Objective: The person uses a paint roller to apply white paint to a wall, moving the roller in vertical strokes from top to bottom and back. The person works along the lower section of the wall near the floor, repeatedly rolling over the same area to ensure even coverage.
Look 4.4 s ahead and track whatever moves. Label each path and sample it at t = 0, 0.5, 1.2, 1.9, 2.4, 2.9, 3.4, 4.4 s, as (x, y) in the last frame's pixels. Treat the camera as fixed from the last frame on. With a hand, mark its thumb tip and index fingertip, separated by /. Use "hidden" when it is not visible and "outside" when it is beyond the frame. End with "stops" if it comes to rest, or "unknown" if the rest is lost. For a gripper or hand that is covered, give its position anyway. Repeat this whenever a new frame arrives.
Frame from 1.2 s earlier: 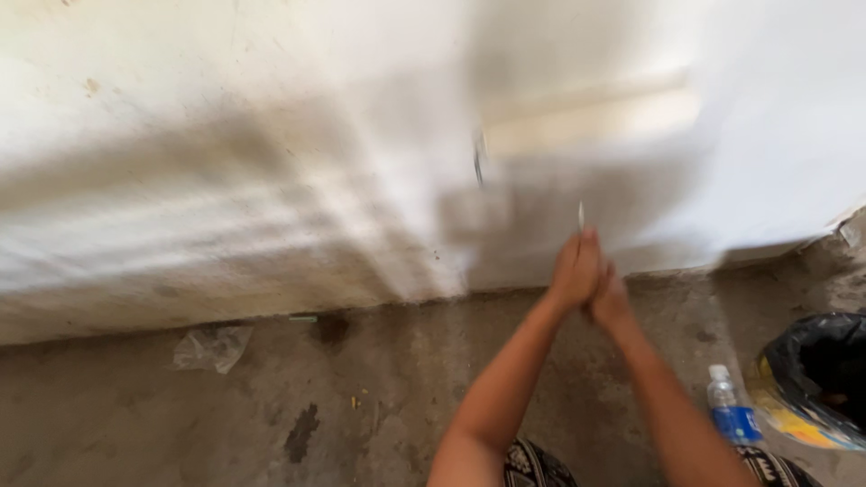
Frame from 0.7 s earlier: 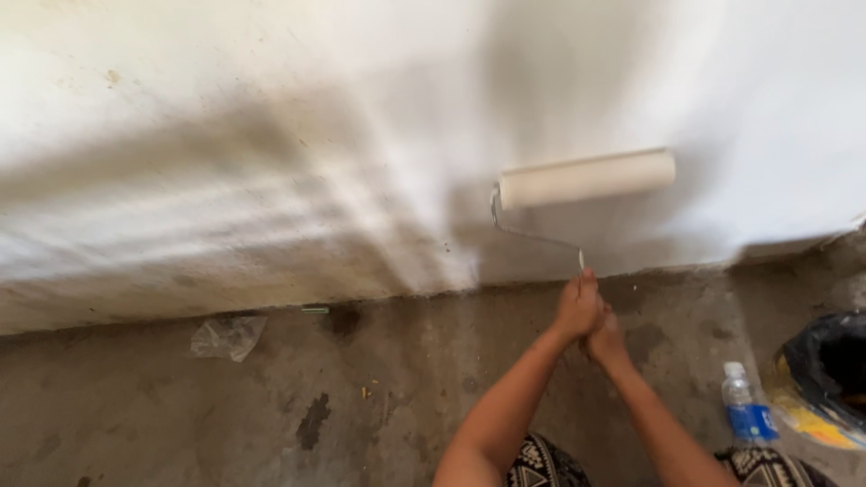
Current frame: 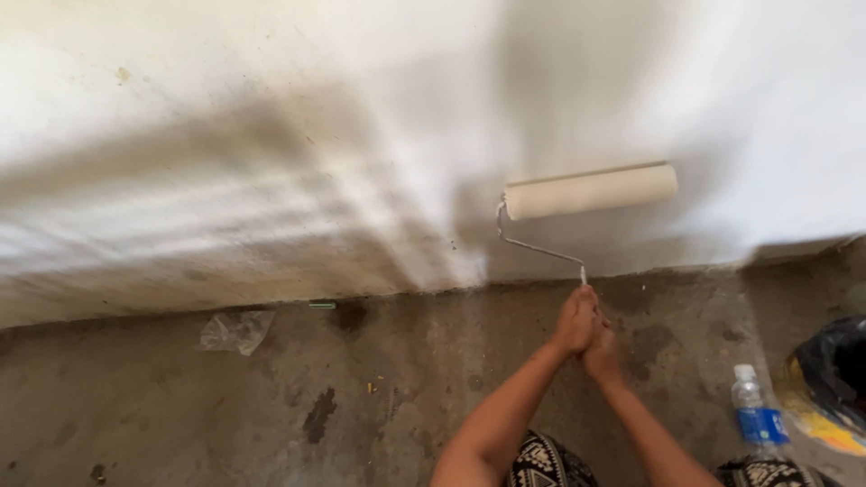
white paint roller: (586, 211) (514, 178) (511, 182) (506, 181) (510, 192) (553, 66) (515, 44) (578, 197)
left hand: (586, 284)/(596, 301) (524, 254)/(540, 272) (519, 258)/(533, 280) (515, 253)/(526, 264) (521, 257)/(533, 272) (573, 178)/(588, 207) (568, 155)/(583, 185) (591, 274)/(607, 291)
right hand: (590, 315)/(578, 316) (537, 281)/(530, 261) (523, 284)/(512, 281) (515, 288)/(506, 304) (519, 295)/(513, 311) (591, 210)/(561, 230) (570, 188)/(559, 211) (615, 307)/(595, 332)

